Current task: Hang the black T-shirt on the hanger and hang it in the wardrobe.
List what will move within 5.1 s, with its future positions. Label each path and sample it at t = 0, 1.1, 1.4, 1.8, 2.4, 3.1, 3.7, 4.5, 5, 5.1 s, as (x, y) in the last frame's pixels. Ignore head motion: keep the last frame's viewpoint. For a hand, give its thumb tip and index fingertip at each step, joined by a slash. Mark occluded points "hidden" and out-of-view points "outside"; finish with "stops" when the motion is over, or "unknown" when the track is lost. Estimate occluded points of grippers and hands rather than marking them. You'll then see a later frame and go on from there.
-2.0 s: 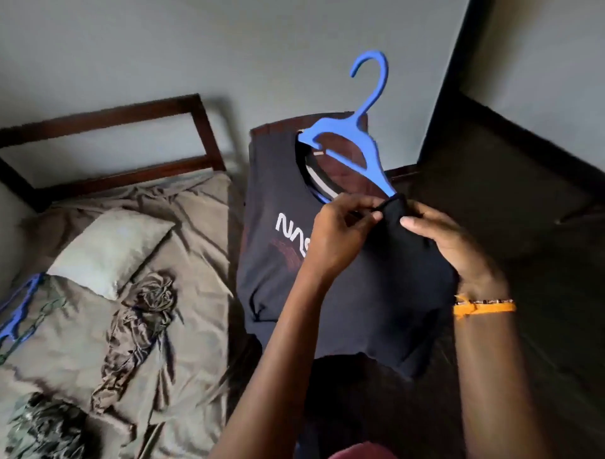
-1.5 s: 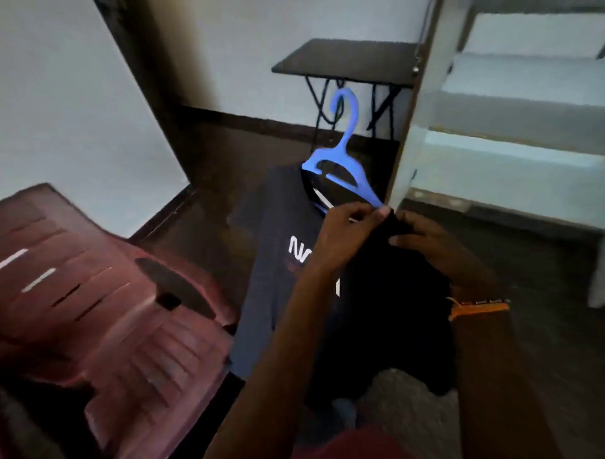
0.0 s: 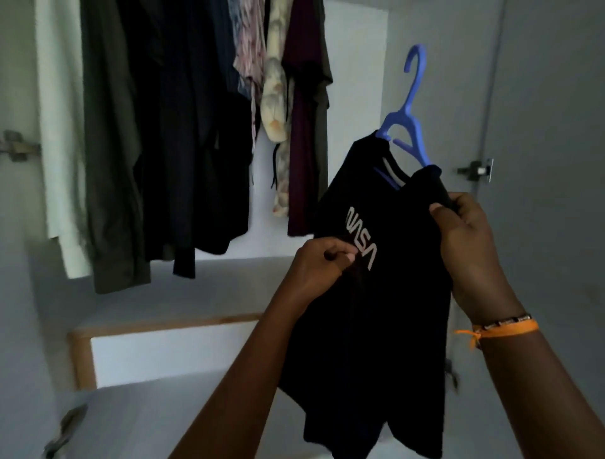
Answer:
black NASA T-shirt: (373, 298) (359, 108) (354, 107) (346, 108) (335, 120) (335, 120) hidden hidden hidden hidden
blue plastic hanger: (405, 116) (362, 15) (345, 19) (343, 20) (327, 27) hidden hidden hidden hidden hidden
left hand: (351, 253)/(359, 250) (353, 98)/(346, 87) (347, 96)/(340, 86) (349, 96)/(350, 85) (324, 153)/(331, 153) (201, 334)/(212, 333) unknown
right hand: (431, 202)/(425, 203) (373, 18)/(379, 18) (364, 22)/(364, 20) (346, 58)/(343, 57) (335, 152)/(326, 152) (214, 345)/(199, 351) unknown

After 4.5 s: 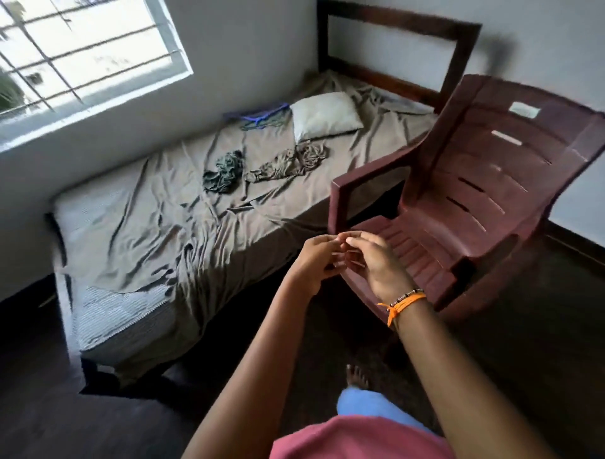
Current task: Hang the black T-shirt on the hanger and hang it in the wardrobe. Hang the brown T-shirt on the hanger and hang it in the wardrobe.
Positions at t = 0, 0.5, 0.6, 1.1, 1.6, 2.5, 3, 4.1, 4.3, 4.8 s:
brown T-shirt with orange print: (288, 163) (288, 163) (288, 163) (288, 163) (290, 158) (272, 118) (258, 85) (251, 92) (252, 85) (254, 82)
left hand: (341, 242)/(349, 240) (268, 168)/(271, 164) (263, 156)/(266, 152) (264, 141)/(265, 136) (261, 164)/(263, 159) unknown
right hand: (347, 241)/(337, 237) (283, 166)/(277, 162) (276, 157)/(269, 153) (274, 148)/(272, 149) (285, 165)/(286, 168) unknown

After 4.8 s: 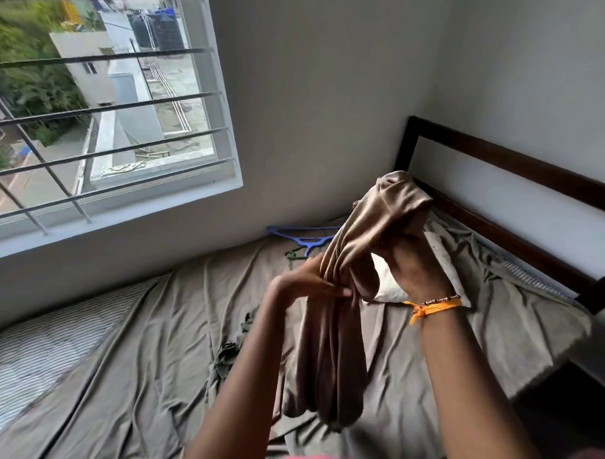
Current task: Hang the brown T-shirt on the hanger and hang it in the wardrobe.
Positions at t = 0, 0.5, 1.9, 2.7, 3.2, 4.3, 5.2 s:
brown T-shirt with orange print: (345, 293) (346, 304) (340, 307) (358, 332) (348, 326) (326, 300) (322, 308)
green plastic hanger: (298, 254) (298, 254) (298, 254) (298, 254) (298, 254) (298, 254) (317, 208)
left hand: (348, 299)/(342, 267) (325, 256)/(326, 262) (385, 256)/(377, 252) (342, 304)/(344, 278) (304, 293)/(312, 289) (312, 288)/(311, 289) (295, 274)/(301, 269)
right hand: (375, 237)/(364, 220) (366, 285)/(363, 255) (369, 275)/(346, 237) (388, 226)/(381, 227) (395, 238)/(393, 207) (345, 279)/(343, 279) (349, 218)/(353, 229)

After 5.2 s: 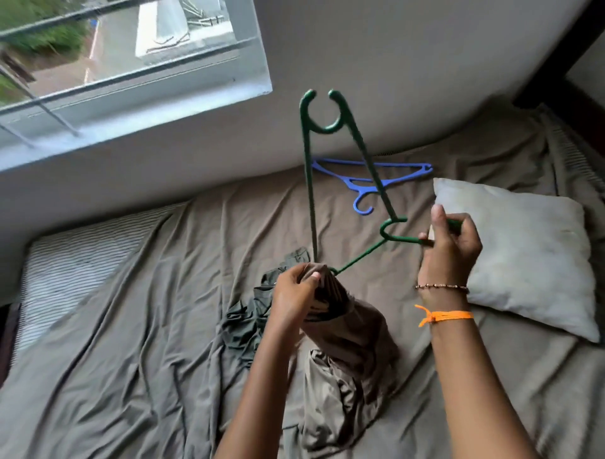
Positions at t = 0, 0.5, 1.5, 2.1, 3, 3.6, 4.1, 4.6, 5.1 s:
brown T-shirt with orange print: (345, 364) outside outside outside outside outside outside outside outside
green plastic hanger: (364, 222) (392, 303) outside outside (414, 415) (560, 433) (494, 424) (506, 433) outside
left hand: (317, 277)/(326, 274) (259, 311)/(276, 296) outside/(335, 443) (308, 342)/(343, 326) (325, 310)/(352, 292) (302, 303)/(309, 326) (328, 359)/(327, 352) (348, 371)/(364, 384) (398, 351)/(377, 386)
right hand: (436, 203)/(438, 227) (583, 286)/outside outside outside (477, 421)/(433, 431) outside outside outside outside

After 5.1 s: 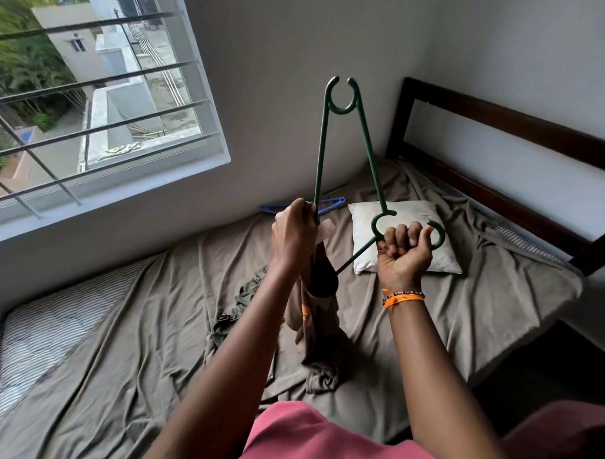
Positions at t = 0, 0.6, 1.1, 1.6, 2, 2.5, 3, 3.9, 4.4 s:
brown T-shirt with orange print: (317, 317) (345, 300) (349, 303) (341, 305) (333, 287) (326, 278) (353, 291) (343, 291) (337, 271)
green plastic hanger: (364, 222) (382, 245) (357, 234) (354, 222) (321, 194) (315, 178) (377, 184) (361, 195) (336, 169)
left hand: (309, 204)/(306, 221) (277, 192)/(284, 201) (303, 204)/(309, 199) (341, 214)/(328, 225) (300, 184)/(297, 197) (293, 169)/(296, 180) (303, 194)/(291, 164) (363, 186)/(360, 188) (337, 162)/(333, 171)
right hand: (424, 221)/(409, 243) (433, 222)/(432, 250) (378, 194)/(382, 219) (365, 187)/(357, 185) (388, 227)/(390, 222) (386, 216)/(388, 213) (380, 191)/(374, 181) (369, 201)/(366, 194) (407, 222)/(400, 209)

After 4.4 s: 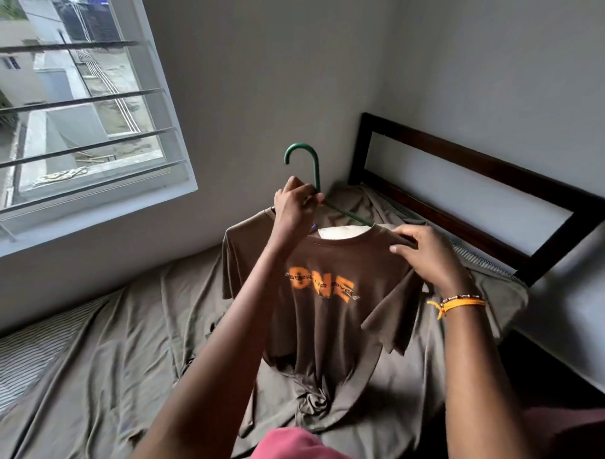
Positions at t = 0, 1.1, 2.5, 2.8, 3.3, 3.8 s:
brown T-shirt with orange print: (326, 303) outside hidden hidden hidden hidden
green plastic hanger: (320, 201) outside hidden hidden hidden hidden
left hand: (321, 195)/(317, 203) outside unknown
right hand: (390, 251)/(382, 238) outside unknown

